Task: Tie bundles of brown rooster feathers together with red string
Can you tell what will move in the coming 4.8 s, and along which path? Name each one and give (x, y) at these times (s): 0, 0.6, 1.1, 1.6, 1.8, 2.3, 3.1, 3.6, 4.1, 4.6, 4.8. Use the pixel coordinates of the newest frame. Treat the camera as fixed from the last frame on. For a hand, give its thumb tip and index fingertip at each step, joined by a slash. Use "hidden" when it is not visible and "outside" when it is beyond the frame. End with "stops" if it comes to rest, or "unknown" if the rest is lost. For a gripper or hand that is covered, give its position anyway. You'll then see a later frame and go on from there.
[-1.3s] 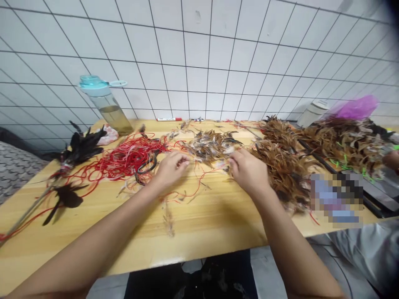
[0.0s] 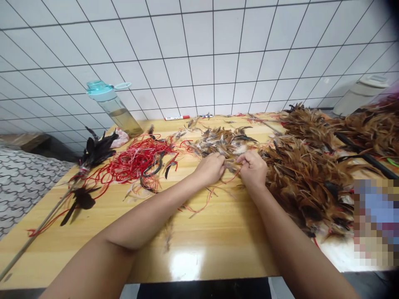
small bunch of brown feathers: (239, 153) (216, 152) (214, 155) (212, 155) (213, 155) (217, 156) (235, 146) (234, 147) (231, 148) stops
left hand: (224, 165)/(224, 166) (218, 159)/(214, 160) (220, 162)/(219, 161) (217, 159)/(216, 161) (218, 160)/(216, 162) (221, 167)/(219, 166) (214, 169)/(216, 172) (213, 162)/(221, 161) (212, 162)/(214, 164) (213, 158)/(213, 157) (213, 159)/(214, 157)
right hand: (247, 162)/(237, 162) (220, 165)/(217, 163) (220, 166)/(217, 171) (218, 167)/(217, 169) (218, 167)/(217, 170) (220, 168)/(219, 169) (233, 156)/(233, 159) (232, 156)/(231, 159) (232, 158)/(230, 161) (230, 159)/(229, 162) (229, 159)/(228, 163)

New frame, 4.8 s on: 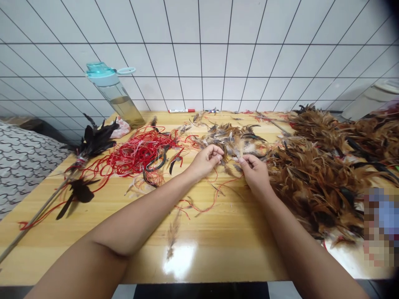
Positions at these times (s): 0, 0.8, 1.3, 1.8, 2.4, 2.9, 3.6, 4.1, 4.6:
small bunch of brown feathers: (239, 149) (240, 146) (229, 153) (230, 153) (247, 146) (244, 147) (240, 149) (239, 149) (230, 152)
left hand: (222, 157)/(223, 155) (224, 163)/(225, 164) (229, 159)/(225, 159) (228, 160)/(226, 159) (225, 167)/(226, 171) (225, 169)/(228, 171) (221, 161)/(231, 159) (218, 154)/(223, 154) (229, 161)/(224, 159)
right hand: (239, 158)/(237, 162) (241, 157)/(239, 159) (231, 163)/(228, 165) (228, 165)/(227, 169) (244, 155)/(241, 158) (241, 158)/(237, 159) (238, 159)/(236, 162) (238, 159)/(236, 163) (230, 164)/(228, 167)

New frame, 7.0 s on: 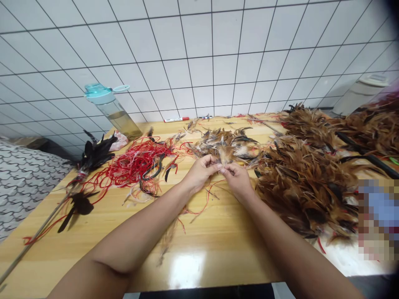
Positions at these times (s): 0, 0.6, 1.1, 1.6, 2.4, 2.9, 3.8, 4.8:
small bunch of brown feathers: (225, 156) (223, 157) (233, 153) (234, 152) (225, 153) stops
left hand: (225, 166)/(218, 164) (223, 166)/(217, 167) (210, 158)/(211, 156) (187, 149)/(192, 146) (198, 163)/(198, 164) (203, 154)/(199, 155) (202, 154)/(203, 153) (213, 156)/(211, 155)
right hand: (221, 168)/(220, 173) (219, 170)/(218, 174) (230, 162)/(229, 165) (233, 160)/(231, 163) (227, 164)/(227, 168) (226, 165)/(225, 170) (225, 165)/(225, 169) (223, 166)/(222, 170)

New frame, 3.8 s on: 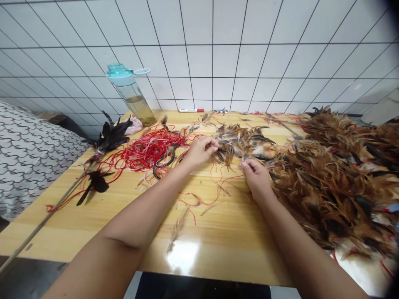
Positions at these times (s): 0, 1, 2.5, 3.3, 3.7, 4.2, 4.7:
small bunch of brown feathers: (245, 154) (242, 153) (244, 151) (239, 154) (239, 156) (235, 157) (236, 158)
left hand: (217, 149)/(219, 148) (231, 152)/(228, 151) (217, 159)/(218, 160) (232, 160)/(231, 155) (234, 162)/(234, 156) (239, 169)/(237, 163) (236, 165)/(235, 161)
right hand: (242, 163)/(240, 167) (239, 164)/(236, 168) (242, 163)/(243, 169) (235, 167)/(237, 172) (235, 167)/(236, 171) (235, 170)/(236, 175) (234, 169)/(236, 175)

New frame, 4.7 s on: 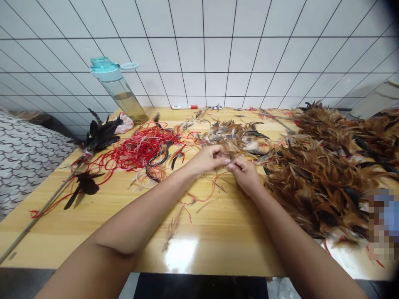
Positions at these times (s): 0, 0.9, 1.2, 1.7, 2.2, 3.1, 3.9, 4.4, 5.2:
small bunch of brown feathers: (230, 154) (240, 146) (238, 148) (240, 151) (251, 146) (247, 146) (234, 151) (230, 152) (231, 151)
fluffy white and tan feather: hidden hidden hidden hidden (245, 133) (210, 152) (213, 149) (221, 156) (213, 158)
left hand: (230, 161)/(229, 157) (222, 160)/(221, 161) (225, 145)/(225, 146) (249, 149)/(249, 149) (244, 140)/(241, 138) (207, 157)/(204, 158) (218, 152)/(213, 153) (229, 164)/(221, 162) (204, 156)/(206, 155)
right hand: (229, 165)/(231, 171) (241, 156)/(241, 163) (239, 159)/(238, 166) (240, 161)/(235, 166) (248, 156)/(245, 162) (245, 154)/(243, 160) (234, 160)/(235, 168) stops

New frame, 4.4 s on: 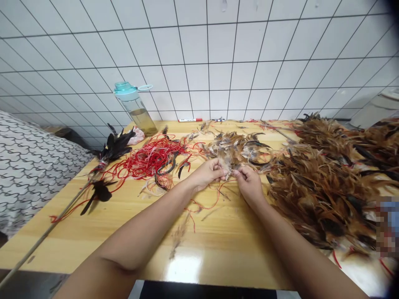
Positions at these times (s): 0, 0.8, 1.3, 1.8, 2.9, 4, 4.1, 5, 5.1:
left hand: (232, 172)/(225, 171) (209, 165)/(211, 164) (211, 153)/(209, 153) (233, 170)/(228, 169) (230, 172)/(225, 173) stops
right hand: (235, 171)/(237, 178) (236, 169)/(236, 176) (236, 170)/(235, 176) (234, 171)/(233, 175) (233, 171)/(232, 177) (232, 171)/(232, 176) (231, 172)/(231, 177) (229, 175)/(230, 179) (228, 175)/(230, 180)

